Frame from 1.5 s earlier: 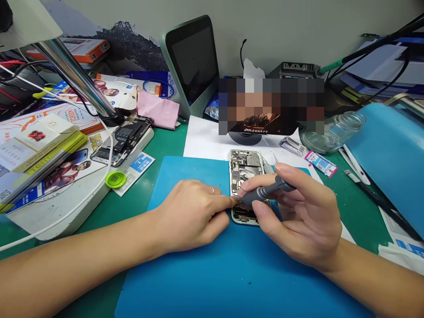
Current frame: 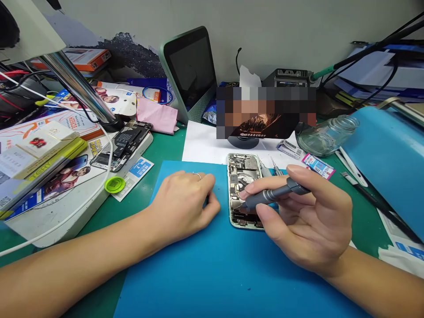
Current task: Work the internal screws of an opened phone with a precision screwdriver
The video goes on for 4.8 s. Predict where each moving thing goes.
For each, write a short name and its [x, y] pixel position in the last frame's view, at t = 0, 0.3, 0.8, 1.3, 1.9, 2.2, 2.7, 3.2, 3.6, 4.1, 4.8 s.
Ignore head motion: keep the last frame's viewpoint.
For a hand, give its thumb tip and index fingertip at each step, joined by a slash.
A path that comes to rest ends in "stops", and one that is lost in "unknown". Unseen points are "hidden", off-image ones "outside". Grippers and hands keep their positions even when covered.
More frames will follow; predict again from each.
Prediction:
dark gray precision screwdriver: [270, 194] [265, 190] [266, 188] [261, 190] [264, 192] [266, 192] [263, 194] [262, 193] [262, 196] [260, 199] [265, 198]
left hand: [209, 191]/[206, 197] [208, 188]/[205, 193] [216, 200]/[211, 194] [224, 210]/[230, 211] [231, 217]/[237, 212] [231, 220]/[237, 215] [230, 219]/[234, 218] [231, 217]/[233, 216] [231, 220]/[232, 219] [232, 220]/[232, 220] [233, 224]/[230, 221]
right hand: [262, 204]/[292, 170] [258, 201]/[282, 164] [258, 198]/[278, 159] [254, 200]/[264, 163] [257, 200]/[272, 165] [259, 199]/[274, 165] [257, 202]/[269, 166] [256, 203]/[267, 167] [257, 205]/[270, 169] [255, 209]/[265, 174] [256, 206]/[274, 171]

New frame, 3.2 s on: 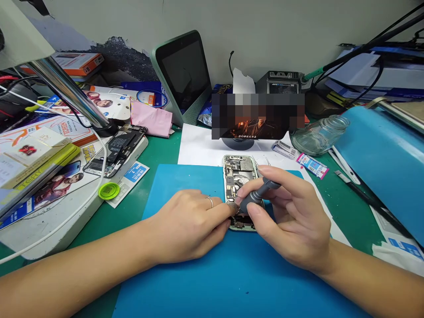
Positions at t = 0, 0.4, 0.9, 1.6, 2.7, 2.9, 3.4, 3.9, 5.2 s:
left hand: [227, 220]/[229, 219] [227, 223]/[228, 221] [228, 223]/[228, 223] [229, 227]/[227, 223] [229, 227]/[228, 223] [229, 225]/[228, 221] [228, 226]/[229, 223] [228, 219]/[228, 223] [215, 203]/[214, 197]
right hand: [251, 205]/[259, 170] [252, 207]/[261, 172] [250, 211]/[257, 177] [251, 208]/[265, 173] [249, 211]/[263, 177] [247, 208]/[258, 176] [247, 210]/[257, 176] [250, 208]/[262, 178] [251, 197]/[265, 169]

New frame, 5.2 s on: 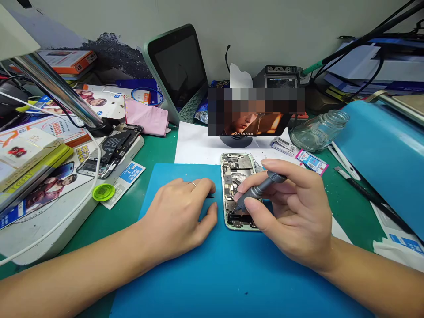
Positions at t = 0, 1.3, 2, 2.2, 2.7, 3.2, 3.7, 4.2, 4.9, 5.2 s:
dark gray precision screwdriver: [257, 190] [259, 189] [257, 185] [258, 185] [263, 185] [260, 182] [262, 183] [261, 183] [264, 183] [259, 182]
left hand: [212, 202]/[211, 196] [206, 203]/[210, 192] [216, 221]/[226, 223] [217, 213]/[217, 220] [231, 226]/[242, 198] [226, 219]/[232, 206] [226, 217]/[235, 207] [228, 215]/[234, 214] [228, 223]/[237, 216] [229, 221]/[235, 217]
right hand: [249, 196]/[262, 166] [249, 197]/[266, 164] [248, 192]/[258, 159] [248, 190]/[261, 160] [255, 191]/[272, 159] [248, 192]/[261, 157] [250, 191]/[263, 156] [251, 190]/[263, 156] [253, 191]/[267, 156] [248, 190]/[258, 155]

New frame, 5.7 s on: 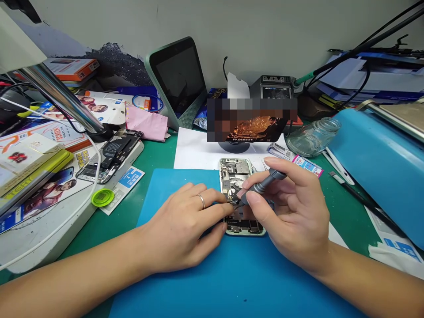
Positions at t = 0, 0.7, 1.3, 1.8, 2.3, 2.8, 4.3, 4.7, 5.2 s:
dark gray precision screwdriver: [259, 187] [257, 187] [256, 186] [254, 190] [255, 193] stops
small square metal cover plate: [229, 211] [229, 211] [229, 211] hidden hidden hidden [207, 180] stops
left hand: [226, 220]/[235, 212] [219, 218]/[223, 223] [221, 220]/[224, 223] [228, 224]/[218, 215] [227, 220]/[234, 208] [226, 217]/[231, 212] [204, 186]/[210, 180] [207, 186]/[209, 183] [201, 186]/[205, 177]
right hand: [252, 193]/[265, 160] [247, 192]/[259, 160] [247, 192]/[258, 161] [245, 198]/[260, 166] [246, 201]/[264, 168] [247, 203]/[270, 170] [247, 199]/[266, 168] [246, 204]/[264, 173] [246, 204]/[266, 168]

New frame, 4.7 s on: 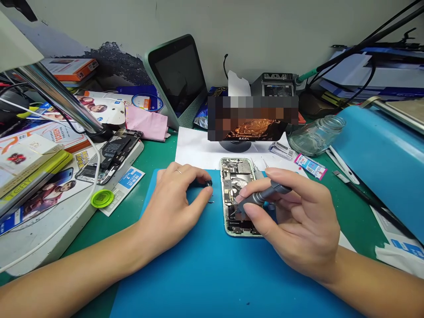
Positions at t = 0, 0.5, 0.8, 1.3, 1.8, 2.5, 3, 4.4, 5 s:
dark gray precision screwdriver: [259, 197] [259, 196] [266, 195] [269, 193] [264, 190] [273, 201] [281, 176] stops
light gray precision screwdriver: hidden hidden hidden hidden hidden [266, 180] [266, 180] [293, 215] hidden
left hand: [208, 186]/[210, 184] [202, 186]/[205, 178] [203, 189]/[208, 186] [229, 250]/[240, 235] [232, 254]/[239, 234] [231, 248]/[238, 229] [232, 248]/[239, 234] [232, 247]/[232, 239] [231, 247]/[234, 238]
right hand: [248, 206]/[267, 174] [248, 206]/[269, 169] [254, 203]/[286, 169] [256, 201]/[283, 164] [257, 198]/[279, 160] [263, 211]/[320, 169] [317, 197]/[290, 196] [272, 198]/[262, 198] [363, 148]/[335, 167]

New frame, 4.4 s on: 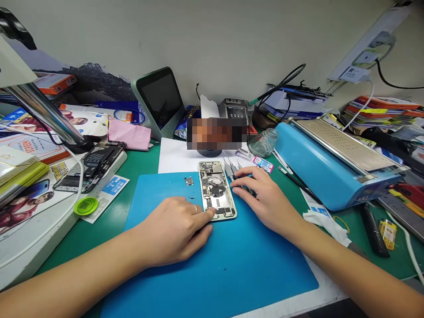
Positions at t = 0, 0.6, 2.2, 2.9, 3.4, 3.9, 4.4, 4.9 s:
light gray precision screwdriver: [241, 185] [258, 174] [247, 199] [234, 176] [232, 167] [223, 174] [216, 176] [215, 175]
left hand: [210, 225]/[211, 222] [209, 225]/[212, 221] [204, 261]/[209, 260] [216, 217]/[215, 227] [212, 219]/[216, 211] stops
right hand: [236, 185]/[230, 187] [267, 143]/[258, 154] [219, 249]/[224, 198] [226, 210]/[241, 167] [236, 194]/[248, 166] [230, 198]/[237, 172] [228, 199]/[232, 174] [228, 200]/[231, 174]

